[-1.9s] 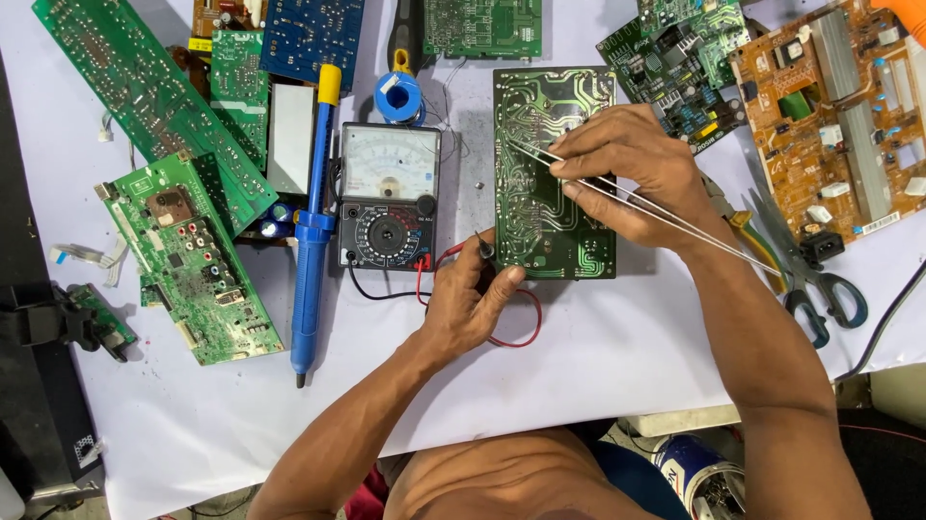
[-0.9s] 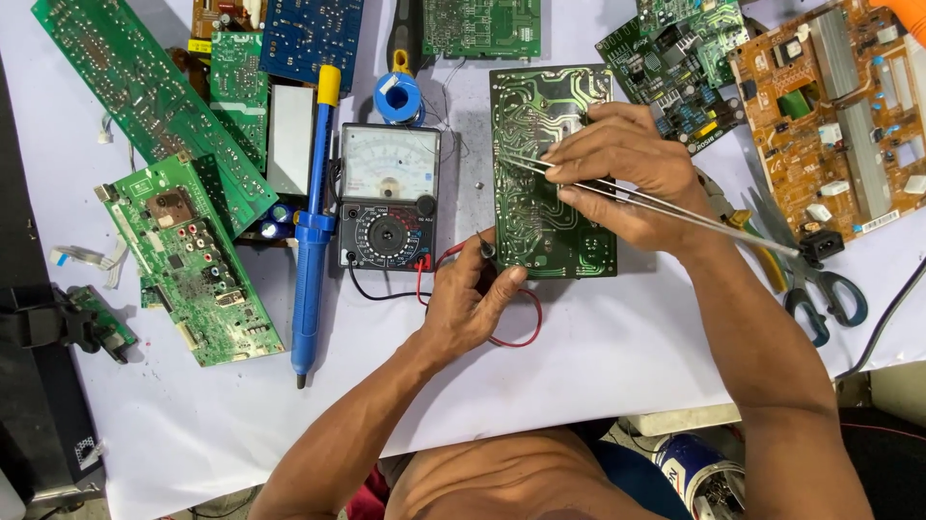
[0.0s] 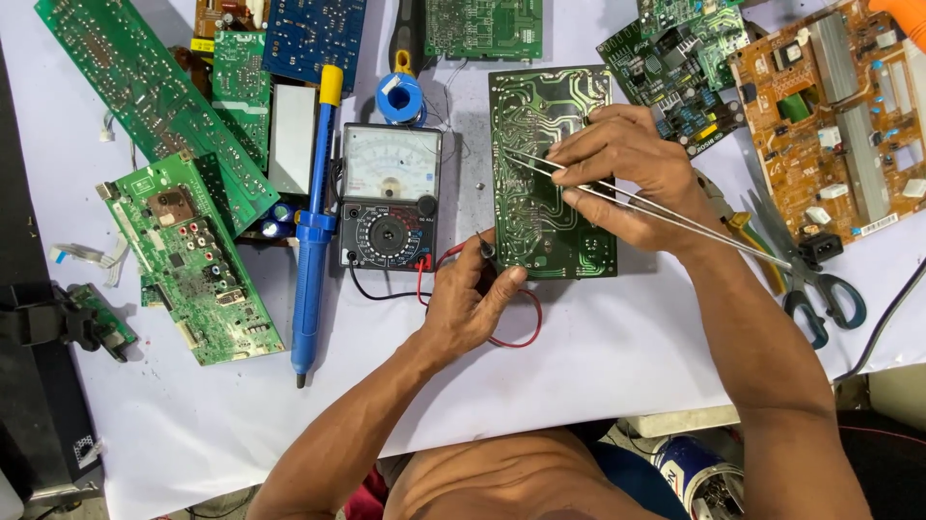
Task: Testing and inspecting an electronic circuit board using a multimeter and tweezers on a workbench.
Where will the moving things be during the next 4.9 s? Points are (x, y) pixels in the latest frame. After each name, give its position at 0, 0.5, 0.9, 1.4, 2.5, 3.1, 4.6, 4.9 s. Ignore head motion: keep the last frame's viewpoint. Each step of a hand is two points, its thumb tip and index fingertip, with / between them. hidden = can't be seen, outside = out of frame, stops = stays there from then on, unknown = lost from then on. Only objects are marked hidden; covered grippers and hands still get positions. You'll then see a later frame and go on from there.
long metal tweezers: (647, 208) (653, 204) (658, 226) (677, 220) (661, 214) (655, 203) (664, 204) (674, 204)
right hand: (561, 187)/(560, 180) (562, 197)/(559, 186) (570, 209)/(568, 200) (576, 224)/(571, 212) (563, 207)/(559, 196) (568, 198)/(563, 185) (573, 203)/(567, 188) (579, 206)/(574, 190)

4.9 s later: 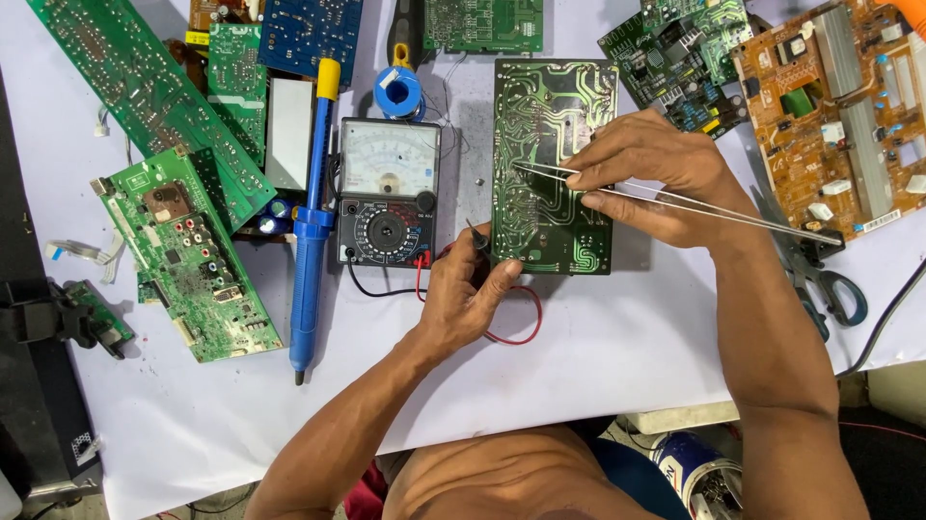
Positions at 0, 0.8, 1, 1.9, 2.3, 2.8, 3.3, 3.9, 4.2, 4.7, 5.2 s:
left hand: (513, 264)/(504, 229) (514, 264)/(507, 229) (514, 264)/(505, 230) (513, 262)/(505, 232) (513, 262)/(505, 232) (512, 262)/(504, 230) (513, 261)/(505, 231) (513, 262)/(504, 230) (513, 262)/(503, 230) (513, 262)/(504, 230) (501, 252)/(480, 214)

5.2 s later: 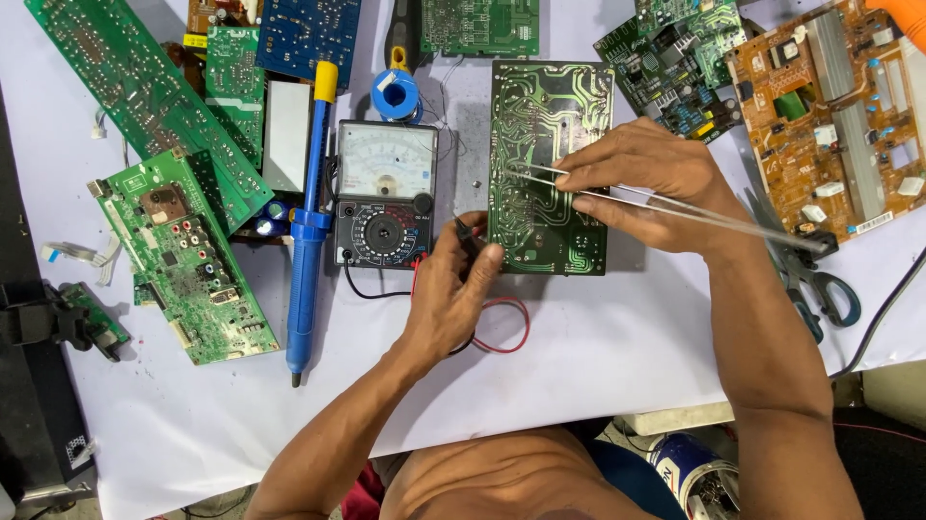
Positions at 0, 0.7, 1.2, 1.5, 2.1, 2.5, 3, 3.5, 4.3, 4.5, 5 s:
left hand: (499, 253)/(477, 215) outside/(635, 390) outside/(644, 393) outside/(599, 371) (531, 281)/(479, 212) (528, 279)/(482, 214) stops

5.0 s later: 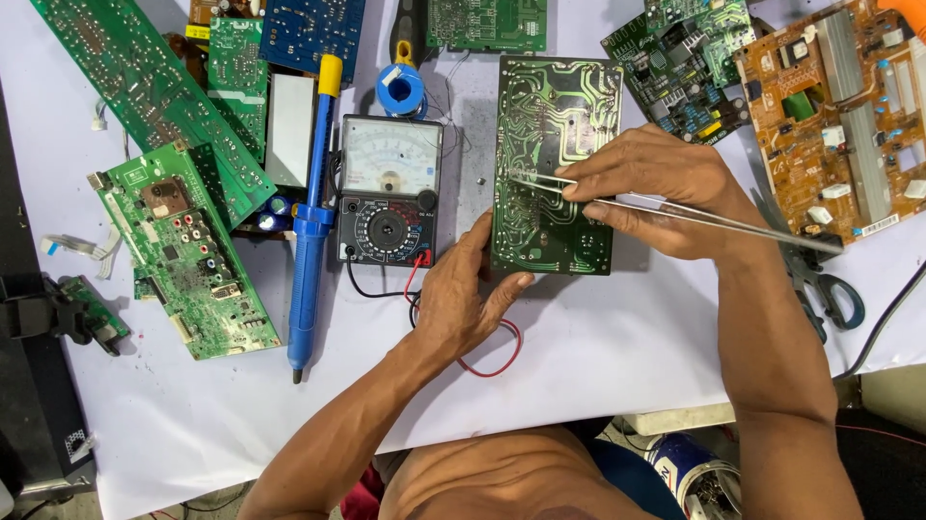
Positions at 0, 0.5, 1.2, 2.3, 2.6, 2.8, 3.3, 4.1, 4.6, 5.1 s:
right hand: (583, 209)/(571, 191) (586, 224)/(571, 205) (584, 227)/(567, 216) (583, 213)/(568, 198) (585, 214)/(568, 199) (586, 214)/(569, 198) (584, 215)/(568, 200) (583, 224)/(562, 211) (582, 214)/(568, 196) (581, 216)/(569, 195)

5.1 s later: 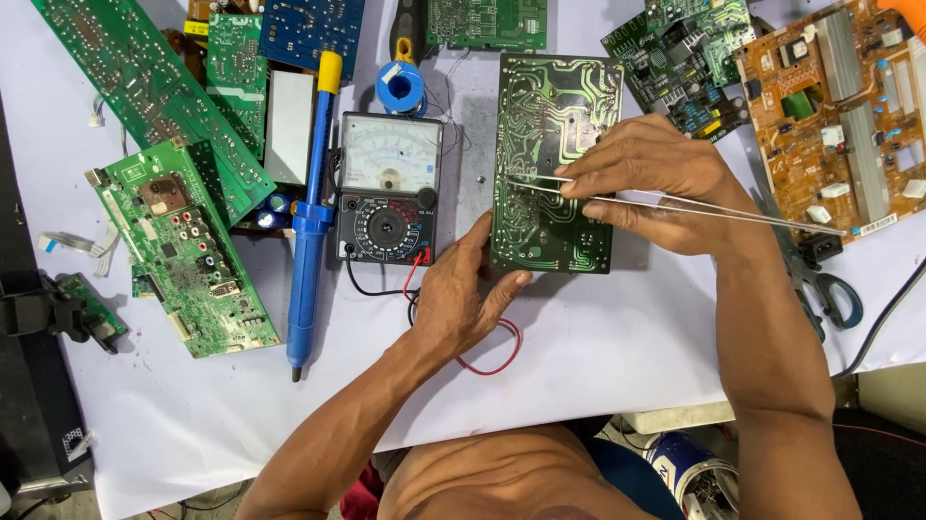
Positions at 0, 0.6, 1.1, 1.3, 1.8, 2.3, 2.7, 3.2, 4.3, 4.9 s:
long metal tweezers: (676, 205) (673, 214) (682, 209) (685, 207) (680, 210) (677, 218) (681, 224) (683, 232) (686, 217) (685, 217)
right hand: (581, 214)/(569, 192) (585, 217)/(567, 201) (583, 215)/(570, 197) (583, 218)/(571, 199) (580, 212)/(569, 195) (584, 228)/(567, 214) (591, 228)/(572, 215) (591, 252)/(570, 240) (592, 243)/(575, 228) (593, 228)/(575, 209)

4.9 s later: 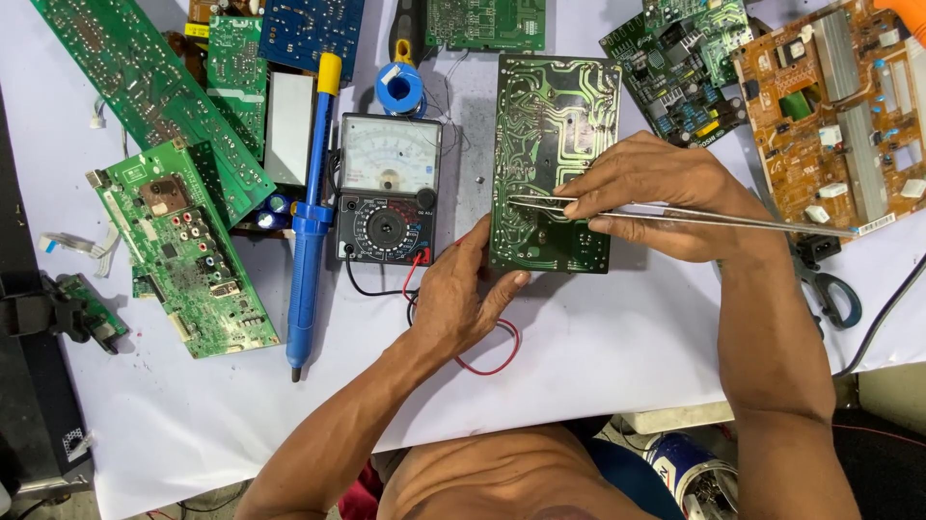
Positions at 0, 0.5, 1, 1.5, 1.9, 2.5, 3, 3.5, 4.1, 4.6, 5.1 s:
long metal tweezers: (681, 217) (684, 205) (681, 203) (686, 201) (676, 201) (680, 211) (680, 213) (681, 198) (743, 194) (747, 164) (631, 230)
left hand: (523, 275)/(491, 215) (522, 275)/(492, 214) (523, 275)/(493, 214) (522, 276)/(493, 215) (522, 276)/(495, 213) (522, 276)/(494, 214) (522, 276)/(489, 213) (521, 276)/(486, 212) (520, 278)/(488, 217) (459, 293)/(458, 264) (472, 269)/(457, 242)
right hand: (591, 228)/(573, 209) (590, 219)/(577, 200) (591, 220)/(576, 201) (591, 217)/(578, 199) (589, 217)/(574, 201) (587, 226)/(571, 210) (589, 228)/(572, 209) (584, 214)/(574, 197) (625, 197)/(617, 172) (676, 181)/(680, 183) (631, 186)/(652, 186)

